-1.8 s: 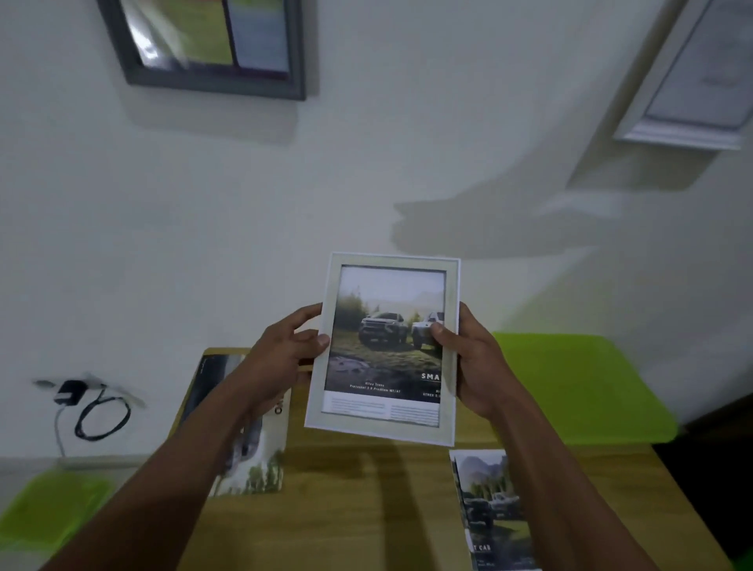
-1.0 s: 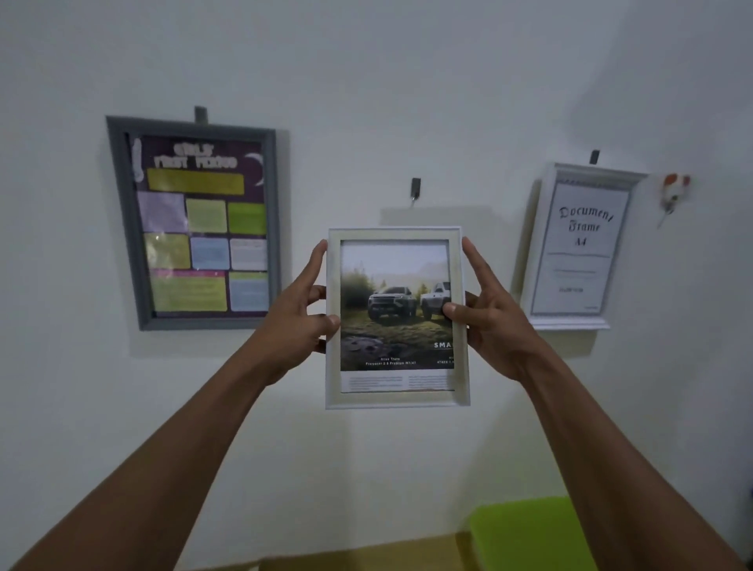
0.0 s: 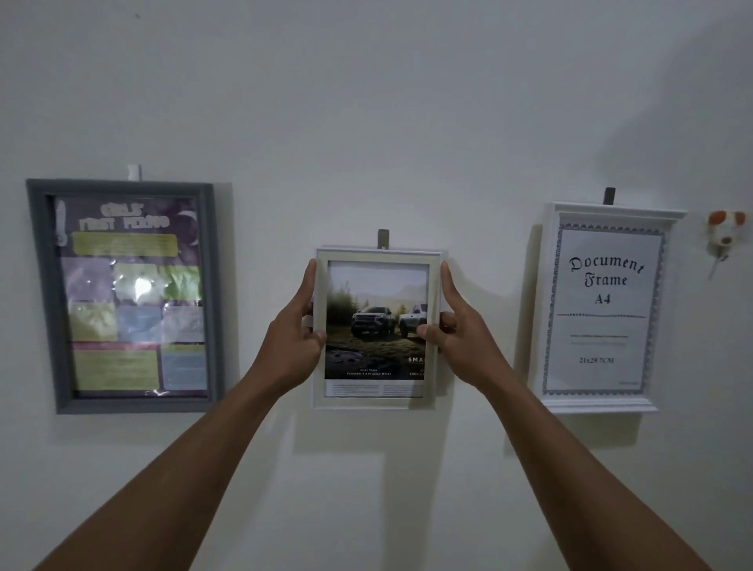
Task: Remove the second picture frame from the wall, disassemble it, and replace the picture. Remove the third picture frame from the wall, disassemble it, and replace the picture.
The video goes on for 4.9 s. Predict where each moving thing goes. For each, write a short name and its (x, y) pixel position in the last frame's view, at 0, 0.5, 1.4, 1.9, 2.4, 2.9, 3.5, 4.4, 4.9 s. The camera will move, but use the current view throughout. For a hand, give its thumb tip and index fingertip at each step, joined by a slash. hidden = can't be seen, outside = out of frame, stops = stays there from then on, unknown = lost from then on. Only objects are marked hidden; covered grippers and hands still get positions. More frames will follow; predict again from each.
small cream frame with truck picture: (376, 328) (381, 314) stops
white A4 picture frame: (602, 308) (602, 308) (602, 308) (602, 308) (602, 308) (602, 308) (602, 308) (552, 307) (526, 310)
Document Frame A4 insert sheet: (602, 310) (602, 310) (602, 310) (602, 310) (602, 310) (602, 310) (602, 310) (560, 309) (535, 310)
left hand: (320, 329)/(315, 256) (325, 319)/(319, 244) (327, 325)/(315, 250) (318, 320)/(314, 253) (332, 321)/(313, 260) (334, 322)/(312, 259) (337, 320)/(309, 259) (574, 329)/(541, 306) (553, 331)/(550, 310)
right hand: (423, 321)/(447, 257) (427, 306)/(448, 243) (427, 306)/(451, 249) (424, 308)/(454, 258) (429, 306)/(452, 265) (434, 308)/(450, 267) (435, 309)/(454, 265) (682, 332)/(694, 321) (672, 336)/(673, 320)

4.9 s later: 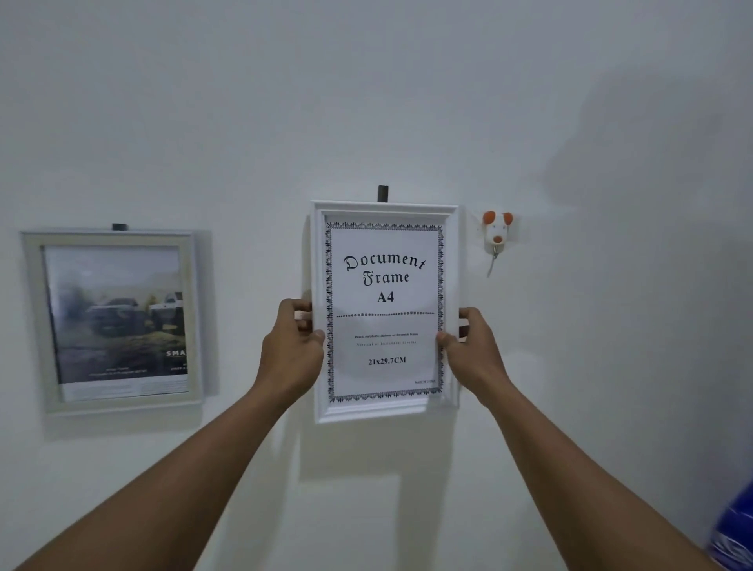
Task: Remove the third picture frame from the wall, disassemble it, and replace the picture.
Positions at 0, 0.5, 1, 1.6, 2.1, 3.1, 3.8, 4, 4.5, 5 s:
white A4 picture frame: (386, 311) (377, 298) outside outside outside outside outside outside outside outside
Document Frame A4 insert sheet: (386, 311) (376, 299) outside outside hidden hidden hidden hidden hidden hidden
left hand: (319, 331)/(316, 310) (288, 318)/(286, 253) outside outside outside outside outside outside outside outside
right hand: (443, 331)/(448, 316) (446, 334)/(466, 269) outside/(237, 497) outside outside outside outside outside outside outside

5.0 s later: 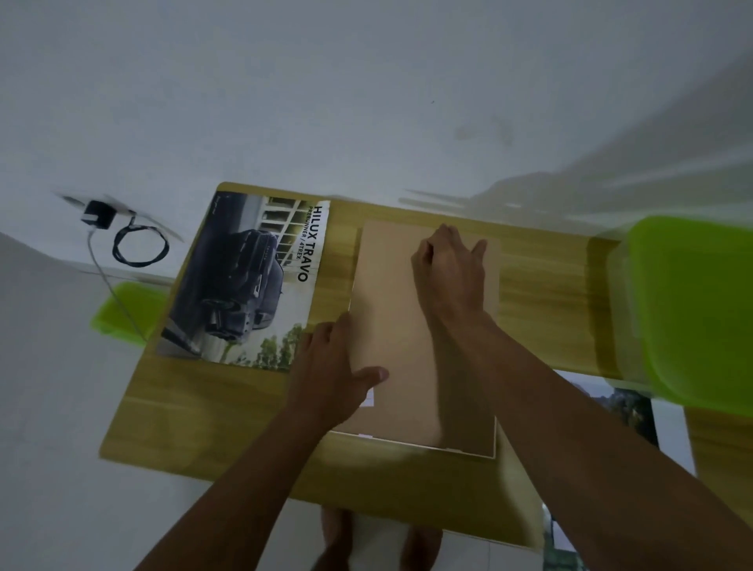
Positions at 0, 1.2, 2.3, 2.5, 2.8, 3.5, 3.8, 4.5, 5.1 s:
white A4 picture frame: (414, 341) (409, 339) (399, 335) (403, 333) (404, 329) (411, 331) stops
brown backing board: (416, 338) (409, 339) (400, 330) (404, 330) (405, 324) (412, 324) (414, 326) (557, 333) (717, 348)
left hand: (388, 368)/(347, 315) (395, 339)/(350, 293) (385, 321)/(344, 270) (385, 322)/(344, 272) (383, 321)/(341, 268) (376, 303)/(343, 253) (368, 306)/(351, 255) (506, 293)/(499, 222) (696, 341)/(673, 296)
right hand: (437, 248)/(438, 252) (449, 272)/(464, 256) (431, 242)/(436, 232) (457, 277)/(476, 275) (459, 292)/(488, 249) (470, 296)/(498, 263) (474, 300)/(504, 269) (651, 343)/(675, 303) outside

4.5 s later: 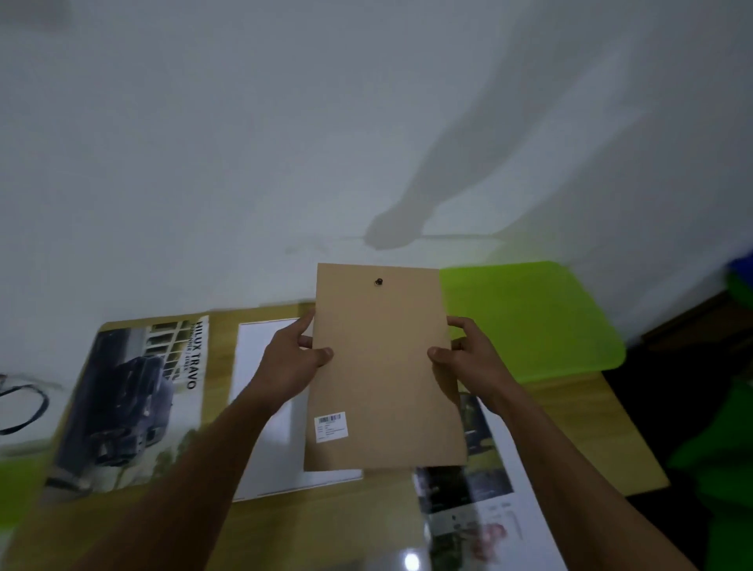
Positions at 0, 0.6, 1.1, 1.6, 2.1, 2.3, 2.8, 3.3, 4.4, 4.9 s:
brown backing board: (382, 365) (489, 345) (496, 338) (507, 326) stops
Document Frame A4 insert sheet: (286, 410) (286, 410) (286, 410) (286, 410) (286, 410) (293, 400) (288, 397) (294, 392) (284, 353) (342, 403)
left hand: (329, 348)/(317, 303) (471, 344)/(454, 319) (476, 331)/(442, 308) (376, 357)/(354, 347) (263, 429)/(241, 407) (260, 445)/(236, 435) (259, 451)/(235, 438) (252, 422)/(230, 403) (258, 379)/(267, 357) (273, 392)/(254, 355)
right hand: (431, 353)/(441, 324) (531, 336)/(542, 311) (548, 319)/(550, 308) (437, 342)/(444, 330) (334, 416)/(349, 406) (322, 419)/(353, 393) (326, 412)/(324, 393) (339, 388)/(334, 368) (253, 308)/(274, 317) (408, 350)/(396, 330)

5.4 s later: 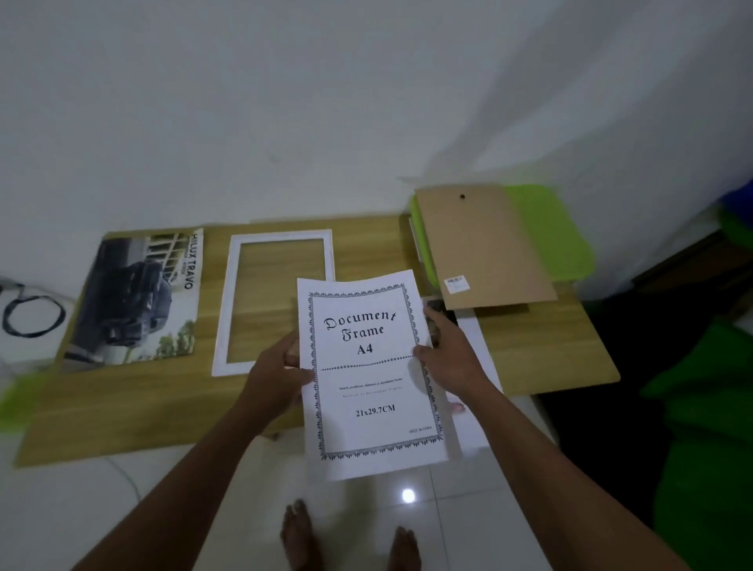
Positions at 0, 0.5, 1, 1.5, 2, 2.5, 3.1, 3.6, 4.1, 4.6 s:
Document Frame A4 insert sheet: (369, 371) (430, 389) (433, 381) (436, 375) stops
Hilux Travo car print: (135, 299) (135, 299) (135, 299) (135, 299) (135, 299) (139, 298) (133, 301) (125, 287) (140, 211) (252, 282)
left hand: (306, 380)/(320, 328) (384, 391)/(371, 350) (418, 388)/(396, 349) (361, 351)/(335, 329) (157, 317)/(143, 317) (110, 329)/(87, 308) (73, 315)/(77, 302) (50, 294)/(60, 274) (95, 239)/(103, 190) (197, 266)/(193, 235)
right hand: (415, 351)/(415, 311) (475, 370)/(479, 341) (462, 368)/(466, 339) (399, 335)/(407, 312) (201, 296)/(225, 282) (163, 311)/(178, 292) (164, 303)/(186, 280) (181, 288)/(186, 271) (128, 174)/(146, 200) (298, 232)/(287, 228)

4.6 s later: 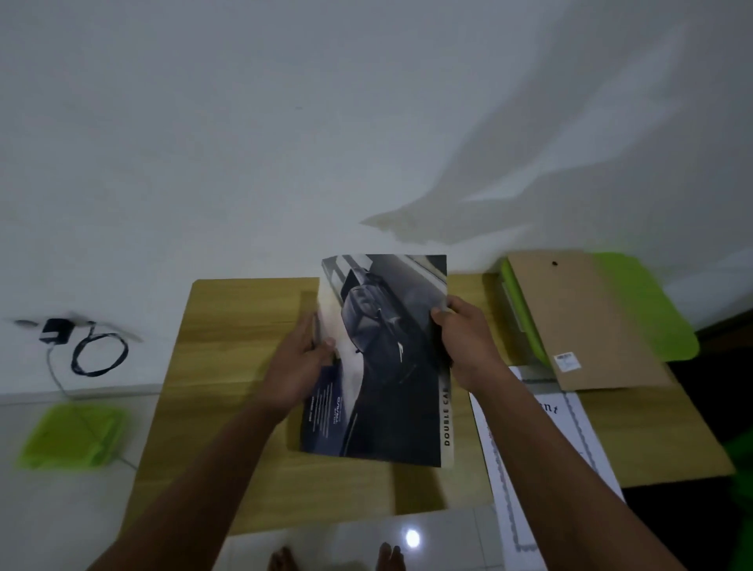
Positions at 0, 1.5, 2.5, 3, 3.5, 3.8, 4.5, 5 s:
brown backing board: (581, 319) (581, 319) (581, 319) (558, 323) (552, 325) (495, 325) (374, 352) (376, 364)
left hand: (332, 340)/(323, 305) (353, 359)/(339, 332) (528, 312)/(501, 296) (562, 321)/(539, 306) (546, 325)/(517, 299) (480, 333)/(459, 302) (339, 368)/(320, 333) (343, 385)/(323, 352)
right hand: (436, 310)/(422, 304) (395, 359)/(406, 334) (549, 324)/(564, 311) (638, 329)/(642, 323) (628, 338)/(630, 310) (571, 348)/(570, 307) (415, 371)/(432, 332) (422, 387)/(426, 359)

